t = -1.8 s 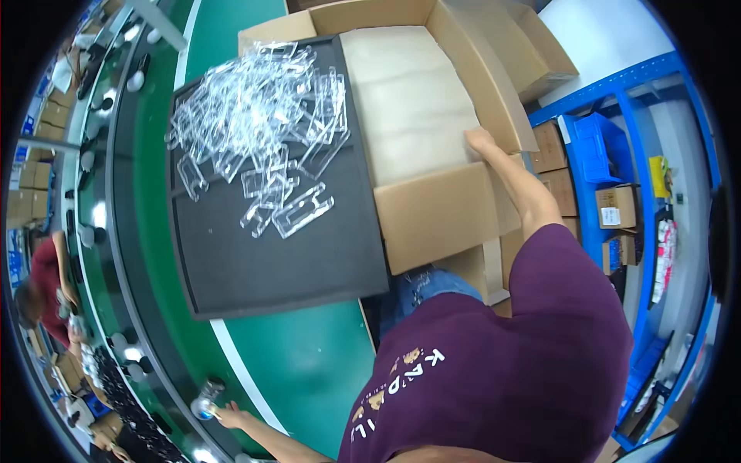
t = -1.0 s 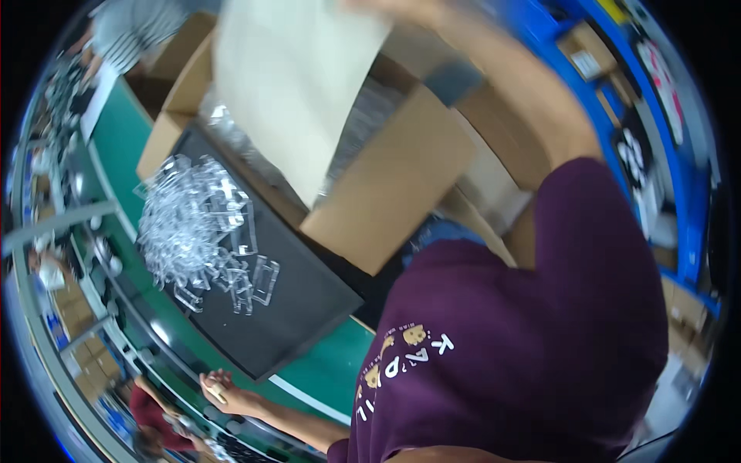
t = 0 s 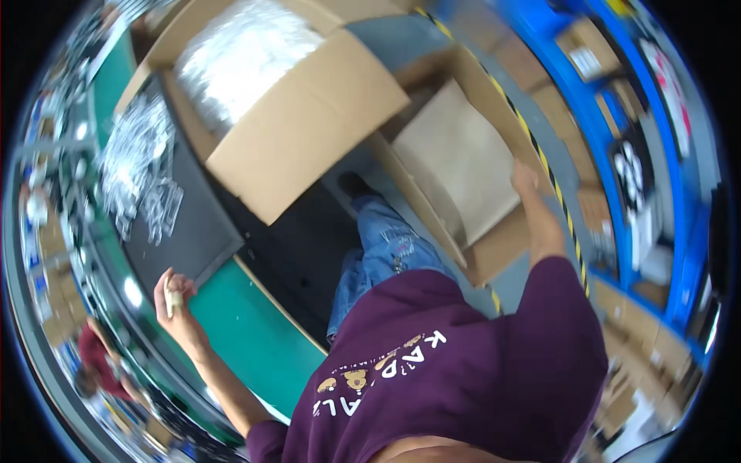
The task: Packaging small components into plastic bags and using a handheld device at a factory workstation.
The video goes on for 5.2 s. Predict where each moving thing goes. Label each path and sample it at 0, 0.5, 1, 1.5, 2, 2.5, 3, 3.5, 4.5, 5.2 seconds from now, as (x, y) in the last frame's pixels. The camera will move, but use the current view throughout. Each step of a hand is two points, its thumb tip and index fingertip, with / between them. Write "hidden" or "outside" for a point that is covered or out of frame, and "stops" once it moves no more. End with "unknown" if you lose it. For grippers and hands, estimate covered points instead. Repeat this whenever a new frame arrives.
beige paper liner sheet: (457, 162) (442, 163) (442, 163) (442, 163) (442, 163) hidden hidden hidden hidden hidden
bundle of clear plastic bags with covers: (269, 76) (269, 76) (287, 100) (291, 99) (244, 86) (149, 152) (218, 383) (248, 391) (272, 408) (268, 405)
clear plastic bag: hidden hidden hidden hidden hidden hidden hidden hidden (236, 395) (193, 401)
left hand: (170, 282)/(168, 270) (217, 193)/(208, 185) (248, 129)/(250, 146) (269, 107)/(260, 136) (255, 82)/(251, 82) (166, 152)/(150, 155) (225, 365)/(218, 375) (254, 375)/(250, 386) (273, 407)/(274, 400) (237, 411)/(237, 415)
right hand: (516, 173)/(515, 162) (344, 28)/(338, 32) (317, 59)/(335, 47) (300, 77)/(316, 72) (243, 85)/(248, 87) (150, 151)/(156, 146) (202, 361)/(195, 358) (234, 374)/(226, 376) (216, 393)/(218, 394) (166, 408)/(167, 406)

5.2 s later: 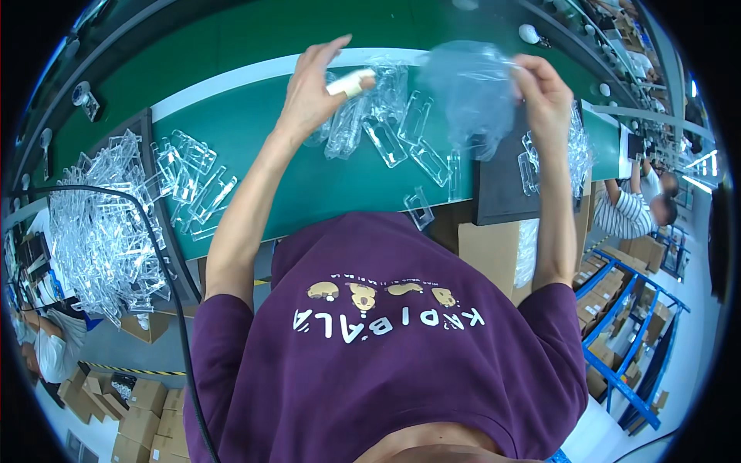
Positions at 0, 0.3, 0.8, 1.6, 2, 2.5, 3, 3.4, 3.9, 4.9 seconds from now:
bundle of clear plastic bags with covers: (343, 122) (358, 135) (330, 163) (286, 144) (309, 105) (290, 122) (266, 165) (324, 199) (305, 234) hidden
clear plastic bag: (389, 87) (389, 87) (389, 87) (389, 87) (384, 93) (465, 130) hidden hidden hidden hidden
clear plastic bag: hidden hidden (360, 118) (360, 118) (360, 118) (360, 118) (372, 122) (396, 136) hidden hidden
clear plastic cover: (418, 208) (418, 208) (421, 213) (457, 150) (448, 152) hidden hidden hidden hidden hidden
left hand: (372, 76)/(345, 45) (352, 128)/(350, 119) (316, 145)/(309, 138) (278, 127)/(268, 123) (316, 75)/(297, 63) (287, 101)/(279, 90) (246, 141)/(243, 122) (321, 187)/(315, 163) (288, 214)/(285, 183) (165, 302)/(170, 296)
right hand: (512, 66)/(505, 60) (419, 114)/(415, 109) (428, 221)/(417, 206) (458, 128)/(458, 122) (388, 62)/(392, 57) (466, 100)/(462, 88) (378, 86)/(377, 84) (410, 86)/(410, 84) (274, 188)/(269, 184) (273, 113)/(271, 102)

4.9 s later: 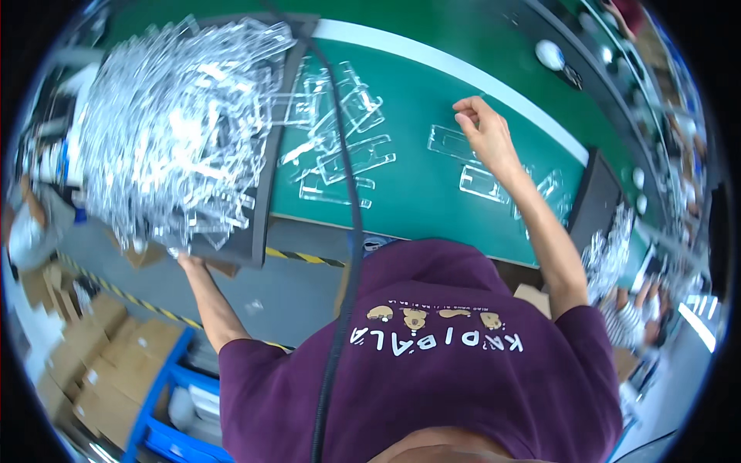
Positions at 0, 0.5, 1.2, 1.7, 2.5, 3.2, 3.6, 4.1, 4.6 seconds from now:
white and black handheld fan: (664, 183) (664, 183) outside (556, 46) (619, 148) (625, 115) (557, 30) stops
white and black handheld fan: (556, 61) (556, 61) (556, 61) (556, 61) (556, 61) (556, 61) outside outside (538, 105)
clear plastic cover: (452, 142) (459, 142) (485, 118) (568, 77) (567, 141) (567, 109) hidden hidden hidden
clear plastic cover: hidden hidden hidden hidden (582, 195) (555, 184) (543, 180) (563, 176) (595, 154)
left hand: (183, 234)/(190, 229) (141, 263)/(136, 277) outside (531, 3)/outside (555, 108)/(542, 95) (558, 71)/(544, 64) outside outside (603, 119)/(578, 94)
right hand: (460, 118)/(460, 106) (467, 150)/(465, 116) (487, 122)/(468, 102) (545, 107)/(563, 78) (540, 149)/(565, 119) (574, 122)/(554, 131) (536, 181)/(550, 184) (574, 173)/(572, 162) (567, 147)/(598, 138)

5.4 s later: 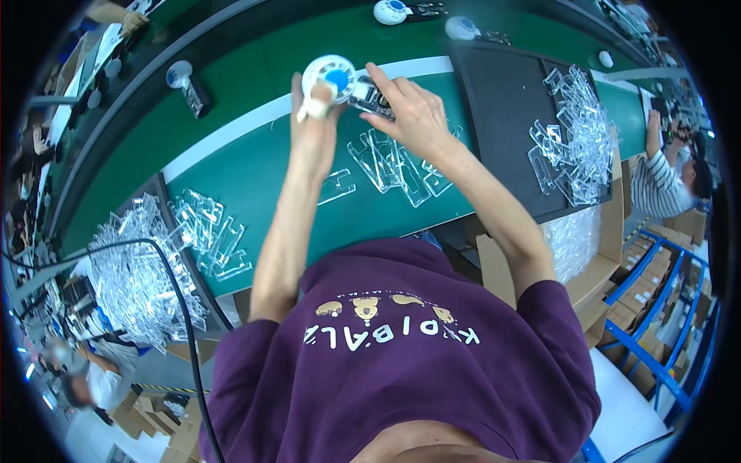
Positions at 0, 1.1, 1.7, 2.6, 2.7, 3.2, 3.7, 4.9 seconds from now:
white and black handheld fan: (345, 87) (265, 43) (127, 136) stops
white and black handheld fan: (405, 12) (405, 12) (335, 1) (289, 69) (291, 72) (282, 89) (290, 111) (166, 105)
white and black handheld fan: (472, 30) (472, 30) (472, 30) (472, 30) (472, 30) (472, 30) (472, 30) (315, 66)
clear plastic cover: (373, 98) (280, 64) hidden hidden hidden hidden hidden hidden
clear plastic cover: (438, 176) (438, 154) (433, 109) (325, 83) (327, 86) (333, 95) (324, 104) hidden
clear plastic cover: hidden hidden (456, 148) (456, 148) (456, 148) (456, 148) (456, 148) (336, 77)
left hand: (327, 78)/(317, 70) (264, 46)/(242, 48) (336, 5)/(288, 0) (297, 33)/(273, 43) (298, 34)/(275, 44) (309, 77)/(310, 68) (310, 97)/(294, 84) (320, 38)/(289, 43)
right hand: (366, 119)/(375, 69) (442, 142)/(462, 150) (447, 95)/(426, 91) (339, 104)/(335, 57) (339, 105)/(337, 58) (328, 110)/(325, 71) (370, 70)/(339, 93) (336, 99)/(346, 53)

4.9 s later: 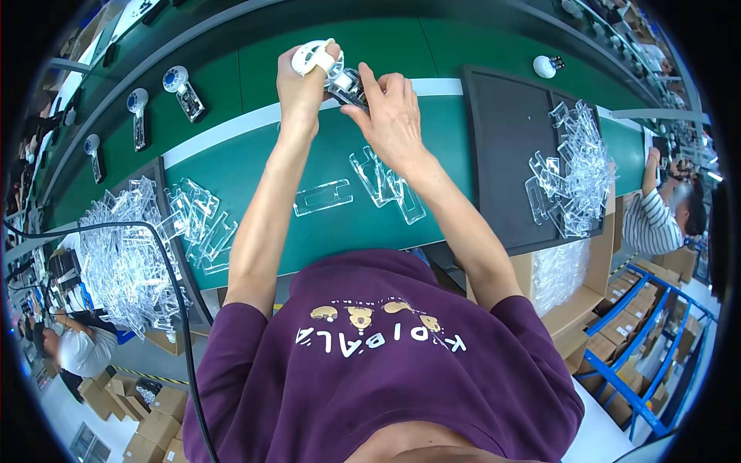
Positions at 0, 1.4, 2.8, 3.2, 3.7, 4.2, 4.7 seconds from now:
white and black handheld fan: (331, 73) (272, 51) (193, 84) stops
white and black handheld fan: (546, 66) hidden (498, 56) (512, 78) (460, 78) (515, 163) (362, 34)
clear plastic cover: (351, 88) (296, 63) hidden hidden hidden hidden hidden
clear plastic cover: (409, 200) (409, 200) (486, 191) (495, 92) (453, 100) (488, 153) hidden
left hand: (341, 46)/(308, 46) (286, 46)/(267, 56) (459, 56)/(430, 34) (452, 41)/(422, 38) (424, 69)/(417, 63) (469, 141)/(458, 112) (354, 10)/(330, 0)
right hand: (347, 109)/(364, 65) (393, 159)/(406, 167) (488, 183)/(467, 180) (476, 113)/(494, 82) (437, 124)/(453, 84) (489, 130)/(462, 132) (543, 295)/(537, 296)

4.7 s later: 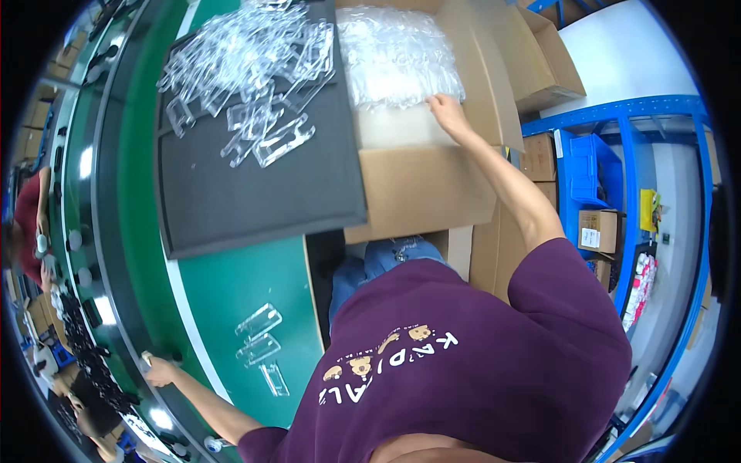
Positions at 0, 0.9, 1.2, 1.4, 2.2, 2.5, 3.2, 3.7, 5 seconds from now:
white and black handheld fan: (156, 361) hidden hidden hidden outside stops
bundle of clear plastic bags with covers: (403, 88) (384, 101) (380, 103) (379, 100) (225, 282) (234, 325) (207, 324) (197, 378) (225, 377)
left hand: (140, 339)/(138, 351) (362, 88)/(322, 95) (391, 82)/(356, 83) (397, 80)/(372, 83) (227, 286)/(192, 280) (217, 338)/(201, 327) (205, 346)/(192, 344) (198, 395)/(189, 400) (212, 391)/(204, 393)
right hand: (426, 97)/(430, 102) (408, 84)/(423, 87) (393, 81)/(396, 89) (390, 84)/(381, 88) (193, 278)/(179, 235) (208, 328)/(194, 308) (198, 323)/(191, 313) (186, 381)/(179, 371) (205, 373)/(201, 374)

